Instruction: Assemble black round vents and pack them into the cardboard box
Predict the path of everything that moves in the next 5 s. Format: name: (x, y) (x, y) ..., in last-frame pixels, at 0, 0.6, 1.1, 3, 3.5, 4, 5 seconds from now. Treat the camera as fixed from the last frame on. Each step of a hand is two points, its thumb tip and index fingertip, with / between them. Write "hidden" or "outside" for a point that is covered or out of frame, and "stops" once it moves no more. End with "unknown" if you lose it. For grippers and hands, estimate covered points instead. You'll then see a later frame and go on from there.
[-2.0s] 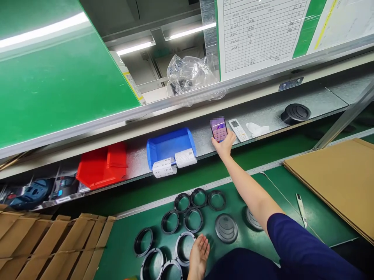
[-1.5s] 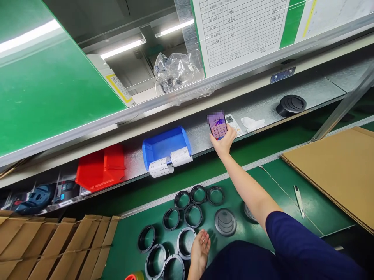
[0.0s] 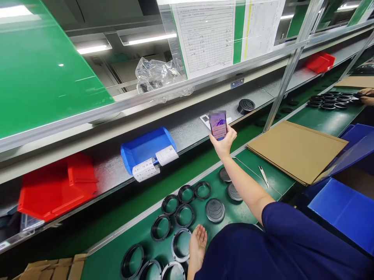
smartphone: (218, 124) (211, 128) (190, 129) stops
black round vent: hidden hidden hidden (258, 120) (250, 123) (240, 129) (202, 199)
left hand: (199, 228)/(198, 227) (202, 230)/(201, 228) (208, 251)/(208, 248) unknown
right hand: (211, 136)/(227, 125) (206, 137)/(218, 127) (188, 129)/(195, 128) (249, 132)/(248, 132) unknown

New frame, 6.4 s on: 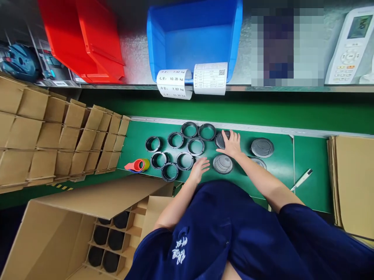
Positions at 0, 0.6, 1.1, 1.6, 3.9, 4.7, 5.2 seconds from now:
black round vent: (223, 139) (228, 139) (213, 157) (194, 179) (129, 254) stops
black round vent: (223, 164) (223, 164) (234, 161) (137, 241) (124, 278) stops
black round vent: (258, 164) (258, 164) (258, 164) hidden hidden (172, 205) (129, 238)
black round vent: (262, 148) (262, 148) hidden hidden hidden hidden (156, 225)
left hand: (205, 158)/(207, 159) (213, 166)/(213, 164) (231, 173)/(236, 156) (146, 234)/(122, 253) unknown
right hand: (216, 148)/(224, 130) (221, 141)/(227, 128) unknown

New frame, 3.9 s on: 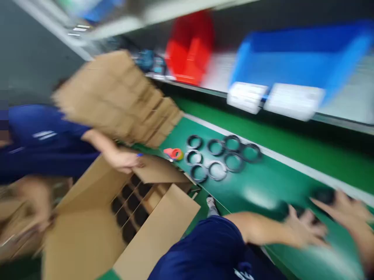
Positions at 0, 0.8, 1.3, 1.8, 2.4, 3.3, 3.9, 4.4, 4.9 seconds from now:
black round vent: hidden (192, 202) (147, 204) (149, 199) (152, 201) (155, 199) (155, 198) (155, 198) (151, 202)
black round vent: hidden hidden (172, 209) (203, 207) (232, 202) (236, 198) (236, 197) (238, 199) (235, 202)

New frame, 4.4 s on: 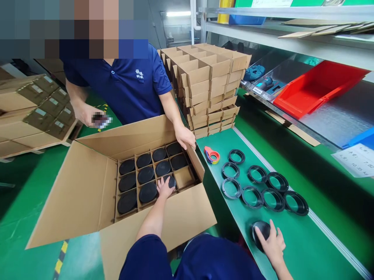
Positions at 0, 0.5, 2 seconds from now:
black round vent: (262, 234) (263, 236) (186, 177)
left hand: (173, 188)/(169, 178) (186, 189)/(183, 179) (185, 174)/(181, 173)
right hand: (258, 228)/(272, 224) (266, 236)/(275, 245) (254, 237)/(266, 230)

